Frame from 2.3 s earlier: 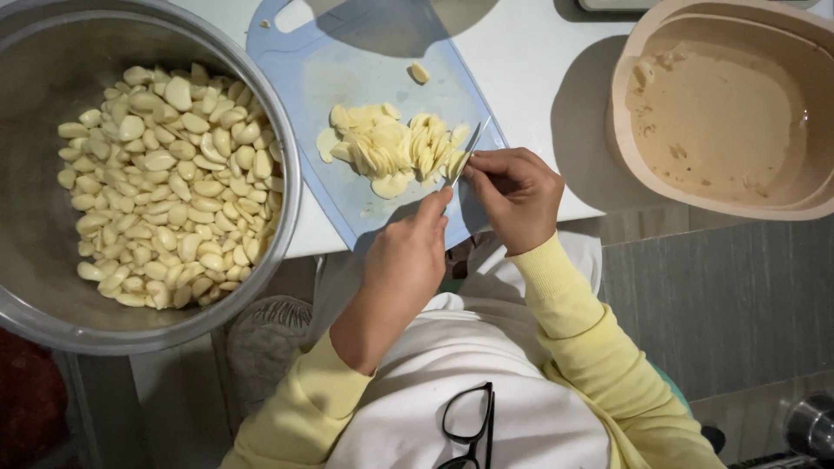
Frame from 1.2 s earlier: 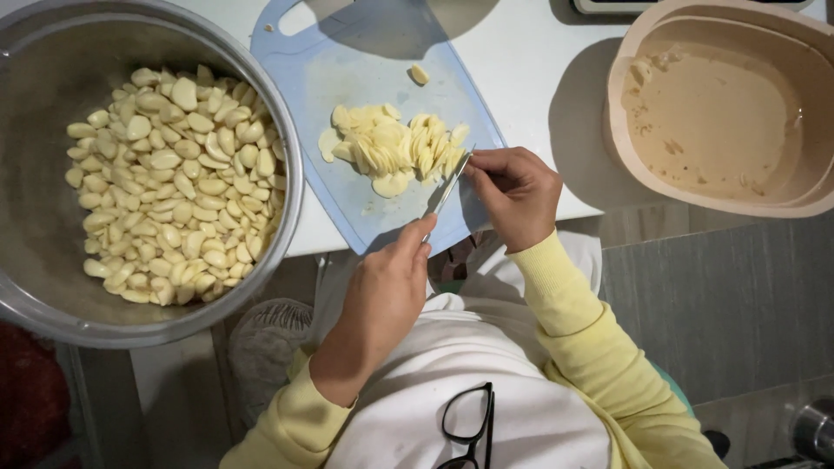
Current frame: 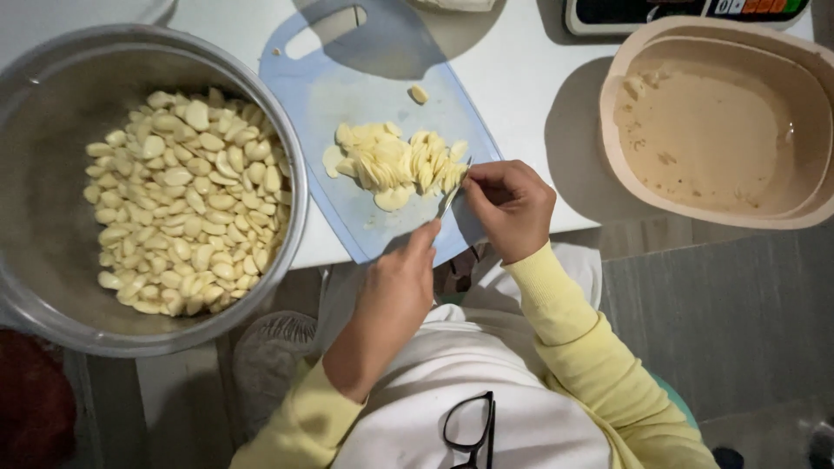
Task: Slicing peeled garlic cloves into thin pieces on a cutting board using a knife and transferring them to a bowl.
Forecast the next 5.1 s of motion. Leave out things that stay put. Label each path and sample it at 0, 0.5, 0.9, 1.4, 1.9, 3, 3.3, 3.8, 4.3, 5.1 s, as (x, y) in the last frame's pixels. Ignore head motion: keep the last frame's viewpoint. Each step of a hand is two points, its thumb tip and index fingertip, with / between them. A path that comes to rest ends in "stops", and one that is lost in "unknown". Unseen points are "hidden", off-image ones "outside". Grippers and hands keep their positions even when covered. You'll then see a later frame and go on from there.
small kitchen knife: (450, 197) (444, 189) (436, 208) (430, 229) (441, 191) (449, 196) (450, 194) (452, 190) (451, 189) (448, 198)
peeled garlic clove: (463, 177) (466, 194) hidden hidden hidden hidden hidden hidden hidden hidden
peeled garlic clove: (417, 94) (417, 94) (417, 94) (444, 138) (468, 176) stops
left hand: (430, 251)/(439, 223) (427, 238)/(437, 212) (412, 248)/(429, 230) (410, 264)/(427, 246) (421, 244)/(430, 214) (429, 253)/(436, 225) (429, 253)/(437, 223) (432, 245)/(441, 214) (430, 241)/(440, 215) (426, 255)/(434, 227)
right hand: (467, 182)/(473, 171) (468, 192)/(475, 180) outside (421, 101)/(412, 86) (465, 178)/(468, 163) (468, 183)/(472, 171) stops

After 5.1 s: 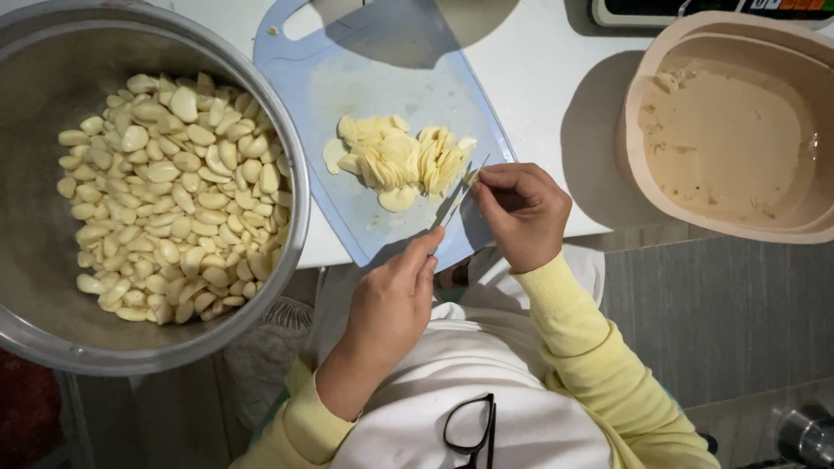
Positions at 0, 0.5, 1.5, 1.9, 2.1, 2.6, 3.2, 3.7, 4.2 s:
small kitchen knife: (456, 202) (460, 193) (455, 197) (458, 189) (453, 195) (455, 197) (462, 187) (467, 174) (471, 168)
left hand: (431, 262)/(440, 231) (437, 247)/(448, 217) (436, 251)/(443, 217) (428, 252)/(439, 222) (427, 252)/(438, 222) (430, 260)/(439, 226) (436, 249)/(445, 219) (446, 232)/(453, 202) (448, 227)/(455, 198)

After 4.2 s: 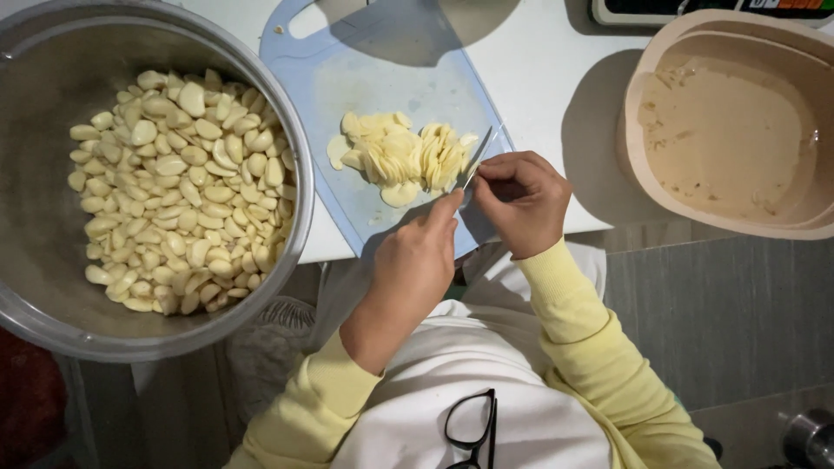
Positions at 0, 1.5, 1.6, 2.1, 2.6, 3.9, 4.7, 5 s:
small kitchen knife: (474, 164) (467, 182) stops
left hand: (452, 222)/(458, 194) (445, 239)/(453, 207) stops

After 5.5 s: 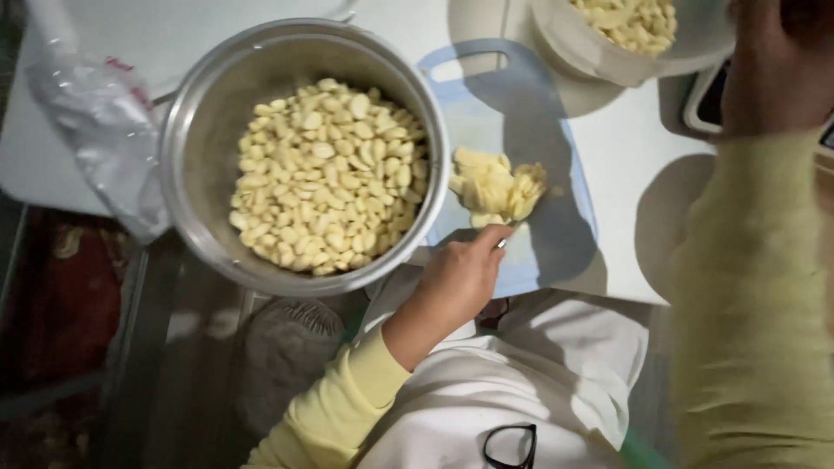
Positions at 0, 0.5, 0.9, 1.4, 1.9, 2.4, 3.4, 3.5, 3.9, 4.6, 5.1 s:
small kitchen knife: (511, 232) (500, 245) (514, 240) (544, 209) (553, 225) (554, 236) (555, 233) (554, 234) (560, 225) (558, 222) (548, 227)
large peeled garlic clove: (358, 106) (375, 109) (392, 112) (567, 216) (562, 226) (558, 232) (559, 233) (560, 232) (561, 228) (557, 224) (557, 222)
left hand: (500, 255)/(507, 235) (492, 261)/(507, 255) (500, 264)/(513, 257) (508, 258)/(520, 235) (519, 268)/(530, 246) (517, 282)/(532, 260) (517, 277)/(532, 257) (513, 280)/(526, 259) (527, 269)/(536, 248) (525, 262)/(534, 242) (518, 272)/(529, 251)
right hand: outside (344, 114)/(320, 94) (394, 120)/(391, 106) (578, 223)/(577, 210) (560, 238)/(571, 223) (561, 236)/(570, 231) (562, 234)/(570, 232) (563, 233)/(571, 233) (562, 233)/(571, 230) (560, 229)/(570, 224) (560, 229)/(571, 222)

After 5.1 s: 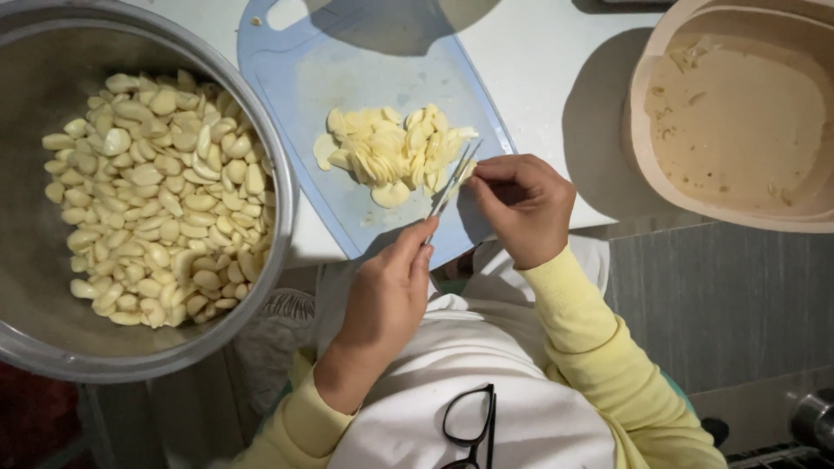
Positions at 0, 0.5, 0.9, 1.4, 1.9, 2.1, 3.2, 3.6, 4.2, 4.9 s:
small kitchen knife: (452, 185) (452, 181) (453, 191) (456, 183) (461, 169) (450, 182) (458, 178) (460, 176) (452, 194) (462, 175)
left hand: (429, 248)/(439, 217) (422, 242)/(435, 217) (428, 256)/(438, 228) (429, 248)/(440, 221) (436, 231)/(447, 205) (422, 243)/(435, 217) (434, 236)/(445, 211) (434, 236)/(442, 210) (425, 256)/(438, 228) (435, 235)/(445, 210)

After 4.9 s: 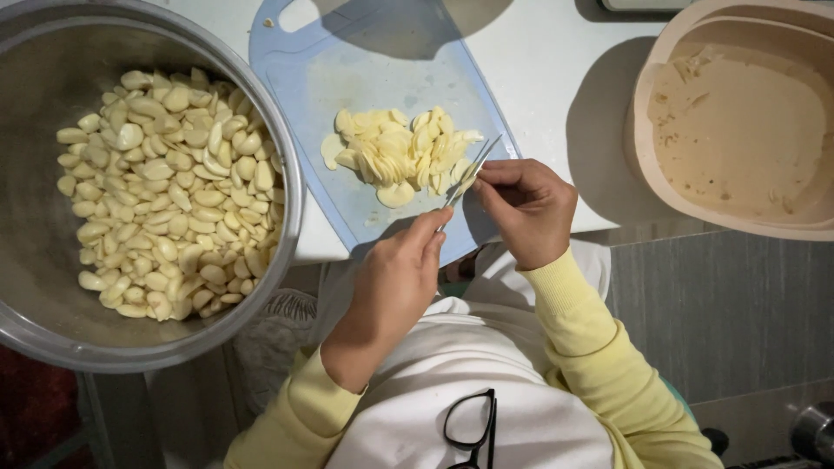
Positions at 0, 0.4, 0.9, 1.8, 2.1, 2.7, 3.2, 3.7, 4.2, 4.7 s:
small kitchen knife: (467, 177) (464, 180) (458, 194) (472, 168) (465, 181) (459, 193) (469, 176) (452, 196) (467, 179) (457, 197)
left hand: (439, 235)/(449, 212) (436, 238)/(445, 214) (433, 254)/(447, 227) (445, 227)/(455, 202) (435, 238)/(446, 215) (433, 251)/(445, 224) (441, 234)/(452, 210) (427, 245)/(440, 224) (439, 236)/(447, 210) (432, 258)/(446, 227)

